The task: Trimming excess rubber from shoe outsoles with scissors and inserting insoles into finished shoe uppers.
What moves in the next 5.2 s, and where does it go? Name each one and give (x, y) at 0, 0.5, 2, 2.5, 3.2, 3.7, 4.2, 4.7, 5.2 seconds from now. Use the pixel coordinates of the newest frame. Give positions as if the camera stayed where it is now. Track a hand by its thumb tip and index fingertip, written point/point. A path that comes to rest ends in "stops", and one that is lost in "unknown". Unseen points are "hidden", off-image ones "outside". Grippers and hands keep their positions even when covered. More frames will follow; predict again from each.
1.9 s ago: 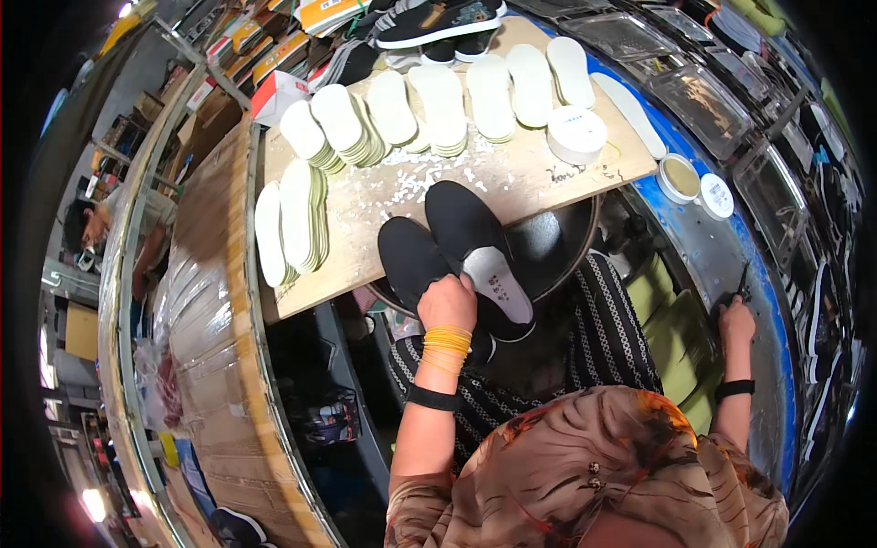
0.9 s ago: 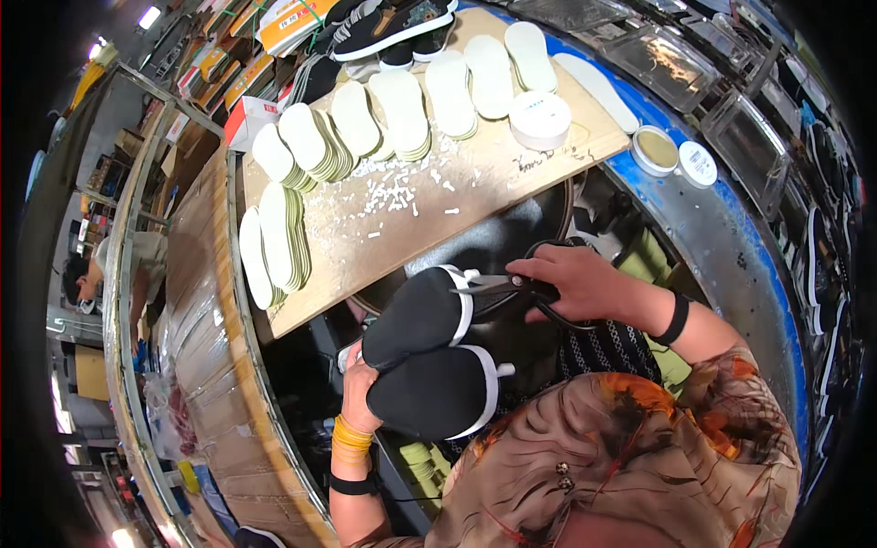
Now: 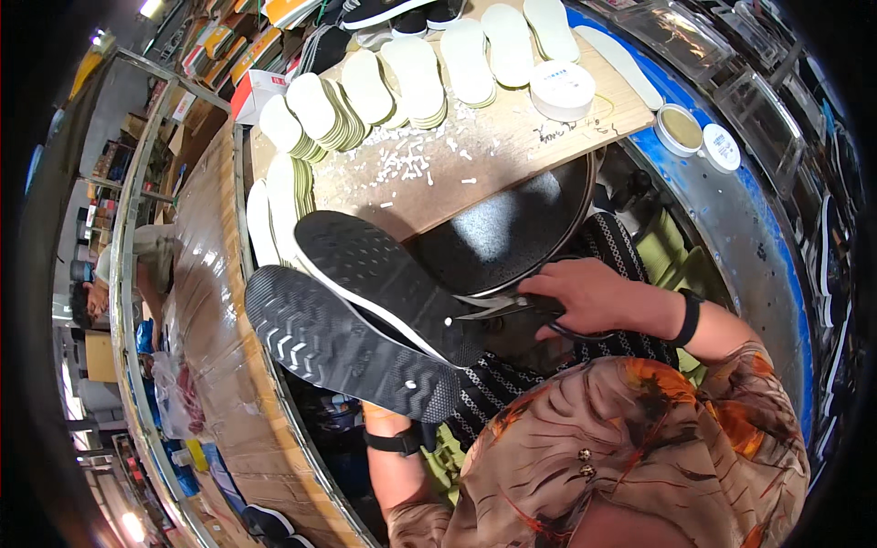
black-handled scissors: (528, 303) (506, 317) (521, 309) (511, 322) (531, 288) (626, 232) (585, 264) (525, 305) (447, 354)
pair of plain black shoes: (367, 315) (367, 324) (392, 320) (375, 337) (262, 496) hidden hidden hidden (235, 468)
pair of black slip-ons with tan patches: hidden hidden hidden hidden hidden (826, 197) (822, 203) (832, 179) (459, 207)
left hand: (388, 340)/(397, 327) (391, 322)/(397, 309) (456, 369)/(452, 348) (447, 412)/(440, 388) (253, 501)/(254, 507) (336, 404)/(337, 387) (489, 267)/(482, 259) (510, 263)/(508, 254) (419, 236)/(418, 219)
right hand: (543, 333)/(528, 288) (515, 350)/(497, 312) (536, 335)/(517, 298) (532, 335)/(516, 301) (543, 307)/(526, 280) (638, 257)/(630, 226) (826, 249)/(839, 225) unknown

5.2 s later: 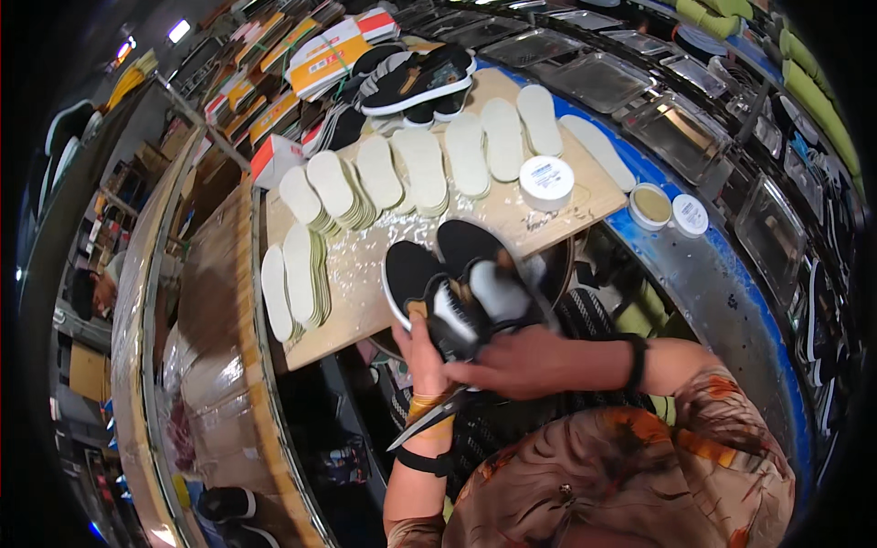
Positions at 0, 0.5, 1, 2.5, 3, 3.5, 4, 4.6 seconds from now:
black-handled scissors: (445, 407) (518, 322) (485, 319) (585, 267) (708, 299) hidden hidden hidden
pair of black slip-ons with tan patches: (459, 288) (435, 323) (381, 389) (402, 377) (430, 339) (439, 313) (446, 296) (446, 296)
white and green insole: (277, 292) (277, 292) (277, 292) (277, 292) (277, 292) (277, 292) (273, 287) (238, 310)
white and green insole: (299, 271) (299, 271) (299, 271) (299, 271) (299, 271) (299, 271) (301, 267) (337, 197)
left hand: (423, 310)/(421, 296) (445, 332)/(426, 346) (373, 399)/(383, 380) (421, 392)/(420, 383) (421, 360)/(418, 355) (364, 346)/(361, 335) (300, 325)/(290, 313) (244, 363)/(250, 356)
right hand: (502, 376)/(461, 354) (510, 342)/(508, 307) (485, 349)/(483, 309) (582, 283)/(590, 260) (707, 300)/(715, 285) (450, 280)/(433, 260) (312, 317)/(311, 309) (393, 179)/(373, 164)

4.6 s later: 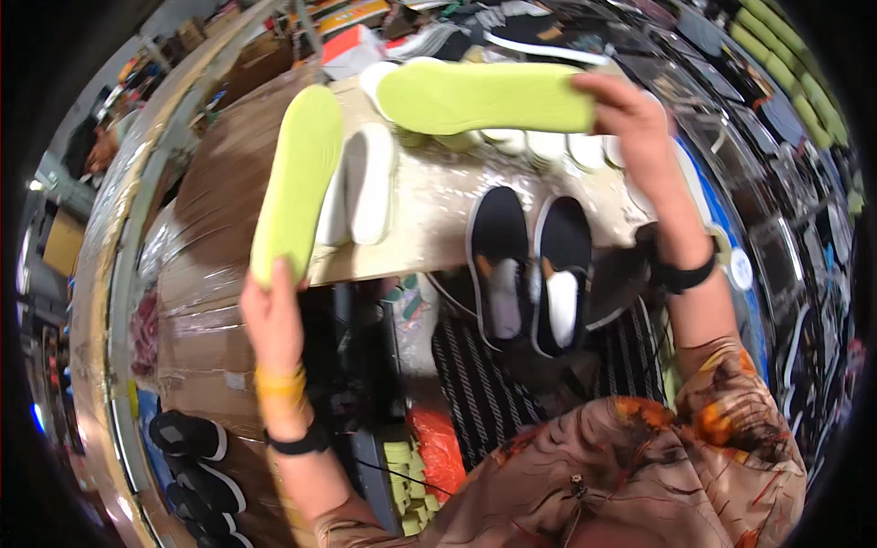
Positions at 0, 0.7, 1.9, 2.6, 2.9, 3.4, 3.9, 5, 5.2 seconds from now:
pair of black slip-ons with tan patches: (530, 271) (530, 271) (530, 271) (530, 271) (530, 271) (545, 248) (557, 262) (536, 269) (533, 263)
white and green insole: (297, 185) (563, 318) (523, 264) (507, 236) (502, 249) (509, 274) (498, 292) stops
white and green insole: (486, 99) (619, 342) (597, 319) (594, 314) (599, 315) (606, 311) (618, 314) (569, 312) (566, 317)
left hand: (279, 260)/(286, 253) (533, 406)/(541, 373) (503, 281)/(514, 266) (498, 269)/(507, 250) (499, 285)/(519, 235) (535, 254)/(519, 251) (566, 347)/(566, 326) (549, 348)/(562, 329) (536, 331)/(550, 310)
right hand: (587, 112)/(571, 85) (603, 412)/(595, 392) (591, 396)/(582, 382) (591, 389)/(583, 374) (593, 387)/(588, 371) (598, 383)/(596, 368) (607, 380)/(608, 365) (585, 313)/(584, 306) (585, 328)/(572, 313)

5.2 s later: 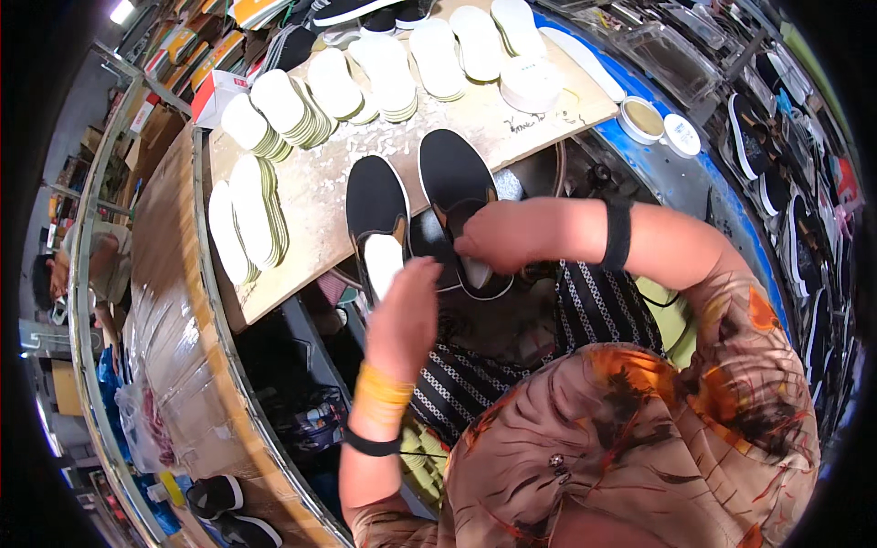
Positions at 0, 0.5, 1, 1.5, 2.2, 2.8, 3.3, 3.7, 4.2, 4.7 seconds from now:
pair of black slip-ons with tan patches: (422, 219) (429, 232) (426, 230) (392, 264) (145, 337) hidden hidden hidden hidden hidden
pair of black slip-ons with tan patches: (755, 151) (755, 151) (755, 151) hidden hidden hidden (734, 101) (715, 93) (588, 78) (424, 239)
white and green insole: (476, 263) (481, 277) (447, 284) (408, 292) (198, 444) hidden hidden hidden hidden hidden
left hand: (432, 295)/(435, 268) (389, 323)/(395, 261) (403, 265)/(392, 249) (370, 285)/(367, 273) (131, 396)/(138, 387) unknown
right hand: (503, 267)/(485, 255) (511, 283)/(477, 254) (488, 276)/(474, 256) (549, 230)/(522, 198) (461, 270)/(431, 256) (516, 301)/(491, 278) (713, 110)/(717, 96) (707, 105)/(709, 101) (594, 174)/(607, 170) (589, 233)/(585, 207)

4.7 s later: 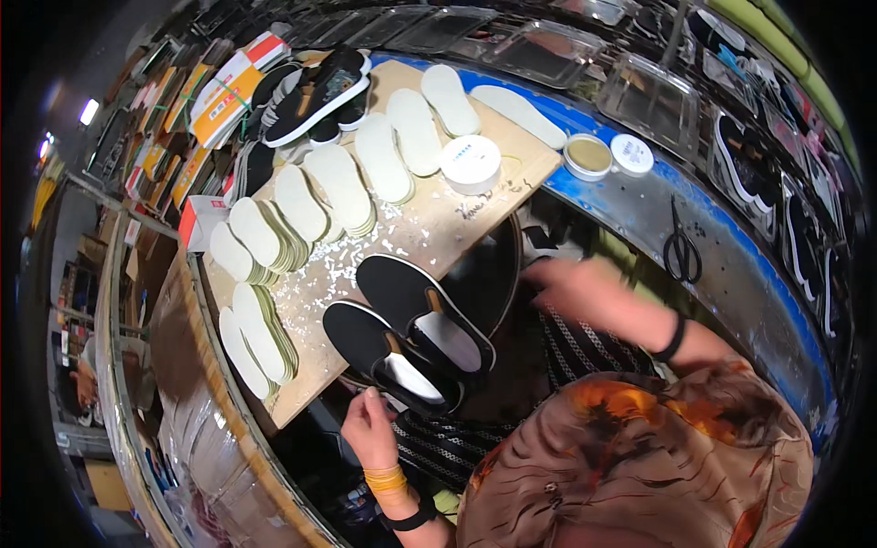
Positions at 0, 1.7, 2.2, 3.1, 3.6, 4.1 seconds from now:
black-handled scissors: (680, 247) (466, 358) (557, 258) hidden hidden hidden
pair of black slip-ons with tan patches: (411, 336) (409, 407) (386, 404) (421, 313) stops
left hand: (384, 386)/(382, 386) (411, 429)/(405, 408) (404, 441)/(401, 425) (389, 379)/(391, 358) (214, 306)/(217, 310) (414, 202)/(397, 174)
right hand: (553, 300)/(545, 277) (464, 389)/(451, 343) (562, 271)/(561, 246) (501, 190)/(490, 175) (415, 200)/(408, 191) (444, 175)/(438, 162)

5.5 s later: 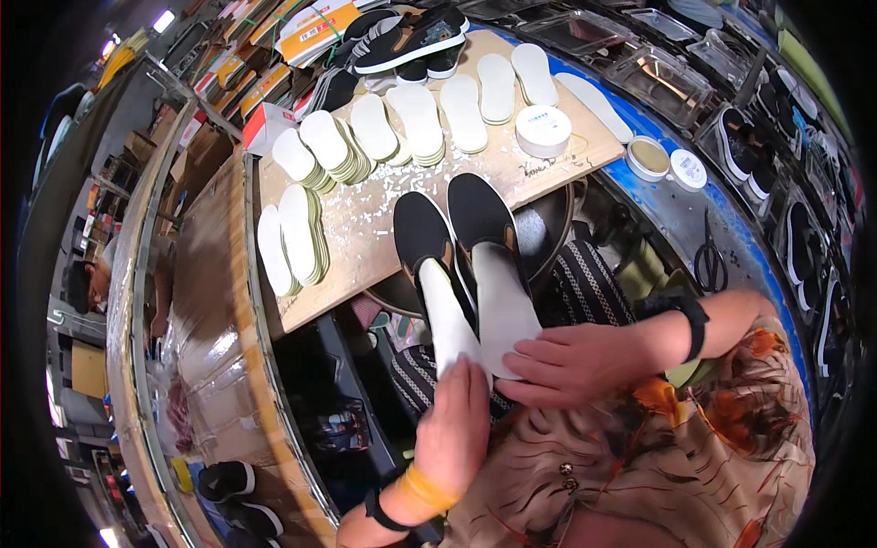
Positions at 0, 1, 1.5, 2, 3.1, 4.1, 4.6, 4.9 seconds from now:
black-handled scissors: (708, 258) (708, 258) (708, 258) (708, 258) (708, 258) (708, 258) (695, 247) (700, 223)
pair of black slip-ons with tan patches: (459, 249) (446, 252) (454, 264) (203, 256) hidden hidden hidden hidden
pair of black slip-ons with tan patches: (744, 151) (744, 151) hidden hidden (707, 112) (460, 263) (451, 269) (386, 311)
white and green insole: (449, 318) (417, 275) (420, 272) hidden hidden hidden hidden hidden
white and green insole: (504, 308) (492, 258) (487, 297) hidden hidden hidden hidden hidden
left hand: (466, 395)/(461, 361) (441, 308)/(437, 302) (447, 275)/(438, 261) (169, 282)/(165, 286) (472, 303)/(469, 299) (403, 308)/(391, 300) (438, 283)/(421, 290) (388, 325)/(392, 329)
right hand: (538, 372)/(508, 366) (516, 295)/(516, 294) (495, 284)/(482, 278) (537, 240)/(524, 230) (713, 132)/(719, 124) (516, 320)/(503, 297) (702, 260)/(711, 251) (690, 252)/(684, 222)

